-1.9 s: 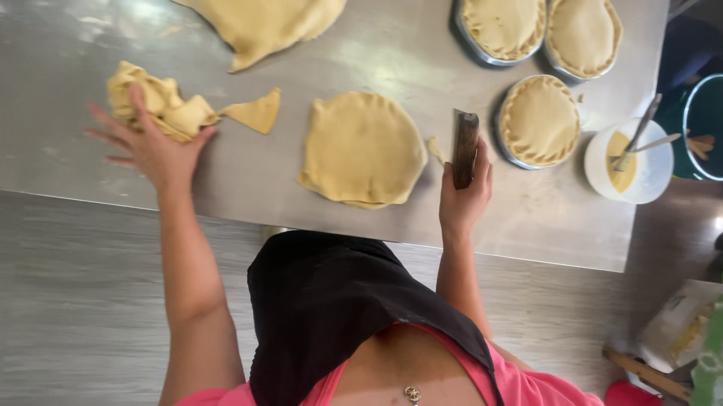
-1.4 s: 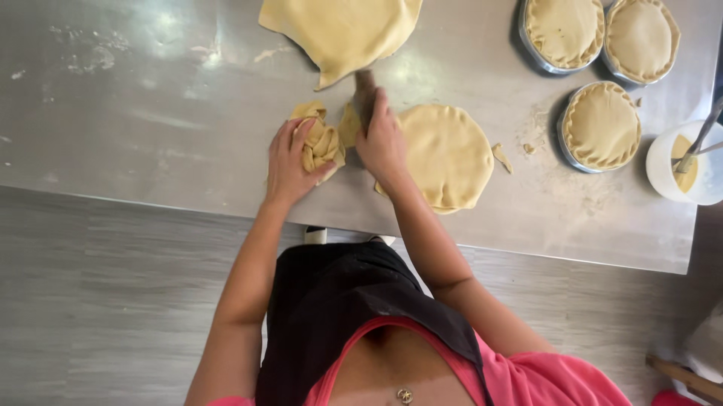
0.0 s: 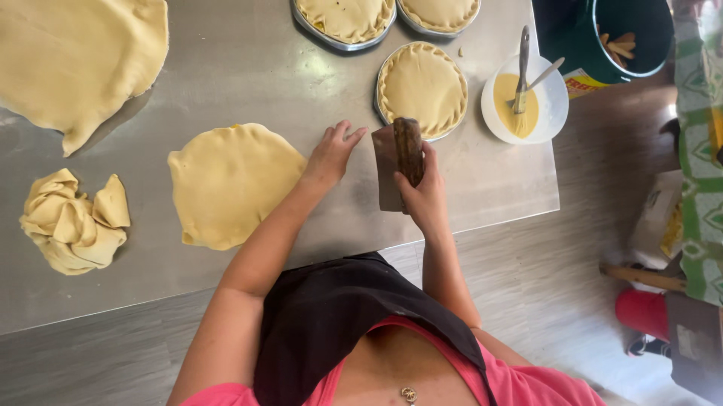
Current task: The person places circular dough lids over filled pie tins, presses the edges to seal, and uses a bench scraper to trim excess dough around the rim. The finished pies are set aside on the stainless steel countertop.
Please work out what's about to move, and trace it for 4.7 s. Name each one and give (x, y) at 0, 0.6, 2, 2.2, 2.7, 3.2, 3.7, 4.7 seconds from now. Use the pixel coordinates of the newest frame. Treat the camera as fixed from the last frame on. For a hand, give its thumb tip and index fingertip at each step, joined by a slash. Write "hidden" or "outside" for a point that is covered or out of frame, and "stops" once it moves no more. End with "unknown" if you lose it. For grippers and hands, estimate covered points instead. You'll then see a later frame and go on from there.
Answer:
bench scraper with wooden handle: (399, 164) (391, 173) (367, 182) stops
dough-covered pie in tin: (237, 184) (237, 184) (265, 185) (268, 174) (251, 161) (254, 147) (255, 149) (266, 147)
small dough strip: hidden (351, 178) (333, 161) stops
left hand: (344, 154)/(364, 131) (345, 176)/(350, 171) (212, 237)/(204, 229) (258, 242)/(255, 240) (285, 214)/(298, 210) (253, 226)/(265, 222) (258, 218)/(254, 195) (255, 216)/(261, 200)
right hand: (398, 173)/(418, 139) (398, 178)/(415, 149) (258, 224)/(262, 224) (226, 198)/(230, 199) (229, 202)/(229, 199) (225, 176)/(227, 176) (228, 177)/(227, 180) (228, 130)/(226, 132)

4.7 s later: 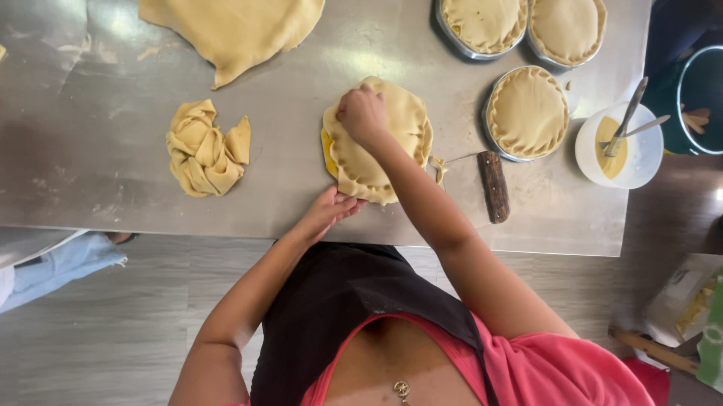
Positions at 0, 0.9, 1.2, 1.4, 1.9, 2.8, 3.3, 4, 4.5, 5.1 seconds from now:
bench scraper with wooden handle: (479, 189) (479, 189) (479, 189) (479, 189) (479, 189) (479, 189) (479, 189) (479, 189) (479, 189) (461, 202)
dough-covered pie in tin: (377, 141) (398, 127) (399, 129) (398, 137) (390, 138) (382, 129) (363, 134) (377, 153) (385, 184) (331, 104)
left hand: (353, 202)/(355, 188) (370, 194)/(373, 182) (365, 196)/(363, 177) (371, 200)/(372, 176) (341, 191)/(346, 182) (315, 186)/(321, 174) (292, 157)/(292, 145) (358, 90)/(350, 94) (331, 183)/(348, 172) (326, 159)/(316, 131)
right hand: (345, 117)/(343, 119) (364, 102)/(365, 102) (380, 89)/(382, 92) (379, 90)/(388, 92) (380, 95)/(389, 99) (356, 167)/(355, 169) (409, 192)/(407, 185) (423, 189)/(415, 176) (418, 109)/(404, 118) (448, 190)/(480, 177)

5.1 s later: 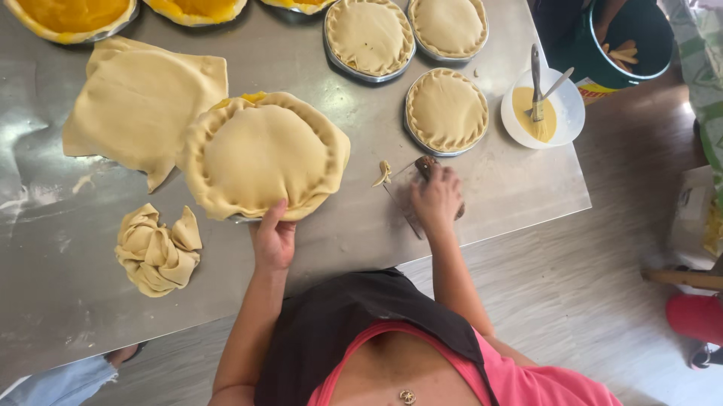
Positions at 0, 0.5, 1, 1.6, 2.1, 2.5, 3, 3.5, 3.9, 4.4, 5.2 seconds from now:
bench scraper with wooden handle: (420, 196) (395, 175) (334, 201) (338, 199) (347, 200) (302, 215) (332, 242) (337, 195) (349, 199) (370, 187) (353, 212)
dough-covered pie in tin: (267, 156) (258, 137) (245, 140) (238, 143) (219, 140) (229, 153) (225, 155) (225, 166) (250, 181) (265, 198) (280, 245)
left hand: (282, 204)/(265, 183) (287, 171)/(269, 157) (292, 178)/(293, 168) (279, 185)/(263, 171) (244, 194)/(229, 176) (251, 209)/(225, 186) (243, 212)/(219, 186) (241, 227)/(217, 195) (233, 245)/(213, 202) (217, 253)/(212, 201) (214, 230)/(242, 195)
right hand: (412, 188)/(436, 166) (402, 194)/(411, 169) (344, 202)/(341, 187) (346, 197)/(342, 180) (372, 196)/(370, 180) (327, 208)/(328, 198) (343, 220)/(356, 216) (352, 193)/(354, 177) (364, 195)/(367, 183) (381, 187)/(382, 176) (372, 195)/(367, 193)

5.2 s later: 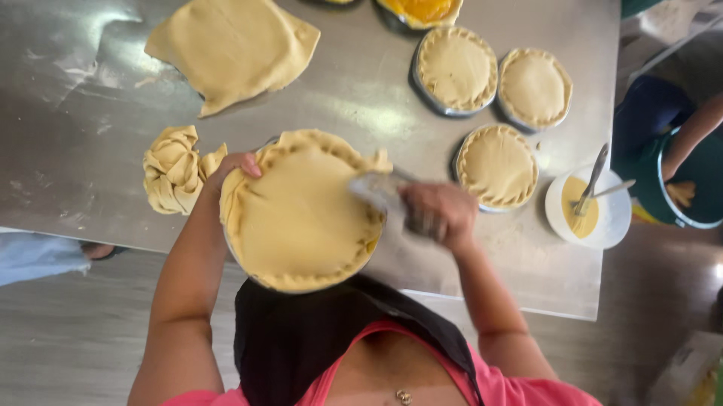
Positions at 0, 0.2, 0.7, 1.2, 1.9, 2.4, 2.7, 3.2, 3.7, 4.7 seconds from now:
bench scraper with wooden handle: (393, 201) (388, 203) (389, 165) (401, 186) (404, 188) (414, 195) (371, 191) (379, 211) (370, 195) (466, 233)
dough-covered pie in tin: (303, 211) (303, 213) (314, 221) (308, 215) (313, 153) (287, 154) (295, 157) (301, 189) (302, 205) (446, 159)
left hand: (254, 171)/(288, 155) (261, 166)/(298, 150) (287, 167)/(309, 166) (297, 160)/(313, 162) (274, 181)/(290, 165) (224, 164)/(246, 144) (232, 162)/(255, 144) (234, 161)/(263, 151) (255, 155)/(276, 159) (422, 152)/(415, 142)
right hand: (409, 199)/(407, 194) (405, 191)/(402, 187) (394, 171)/(391, 158) (382, 216)/(381, 184) (378, 187)/(362, 173) (410, 197)/(418, 188) (374, 209)/(374, 190) (394, 211)/(395, 198) (388, 204)/(383, 184) (455, 239)/(472, 232)

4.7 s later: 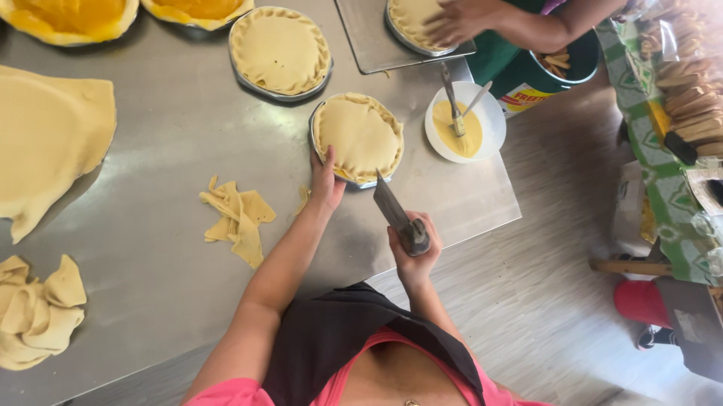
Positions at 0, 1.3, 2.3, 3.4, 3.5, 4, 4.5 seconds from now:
bench scraper with wooden handle: (399, 219) (228, 247) (275, 213) (361, 228) stops
dough-covered pie in tin: (357, 139) (383, 33) stops
dough-covered pie in tin: (40, 141) (40, 141) (50, 151) (261, 188) (261, 191) (282, 178) (280, 177)
bunch of dough trimmings: (238, 219) (189, 275) (129, 292) stops
left hand: (328, 148)/(319, 138) (216, 295)/(172, 271) (21, 194)/(12, 182) (255, 246)/(233, 233) (255, 256)/(239, 242) (256, 255)/(249, 245) (258, 252)/(256, 241)
right hand: (391, 229)/(404, 216) (219, 237)/(217, 214) (283, 197)/(287, 182) (291, 234)/(277, 239) (291, 235)/(282, 239) (287, 229)/(286, 227) (265, 211)/(262, 214)

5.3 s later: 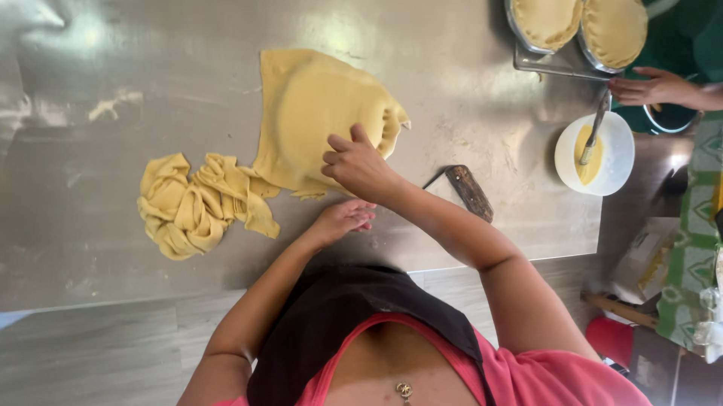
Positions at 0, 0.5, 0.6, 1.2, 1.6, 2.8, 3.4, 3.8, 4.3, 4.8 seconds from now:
dough-covered pie in tin: (328, 121) (320, 132) (322, 132) (322, 134) (325, 141) (360, 142) (358, 119) (359, 117) (360, 119) (367, 130)
left hand: (365, 215)/(372, 205) (319, 212)/(322, 197) (321, 205)/(325, 190) (363, 230)/(373, 218) (318, 222)/(325, 208) (339, 225)/(344, 210) (373, 203)/(381, 195) (321, 194)/(330, 188) (336, 77)/(322, 64) (315, 130)/(318, 123)
right hand: (340, 178)/(342, 178) (301, 165)/(303, 163) (298, 151)/(297, 150) (321, 183)/(323, 181) (320, 176)/(323, 176) (326, 166)/(327, 166) (337, 155)/(334, 154) (321, 130)/(320, 131) (389, 172)/(385, 169) (417, 148)/(411, 134)

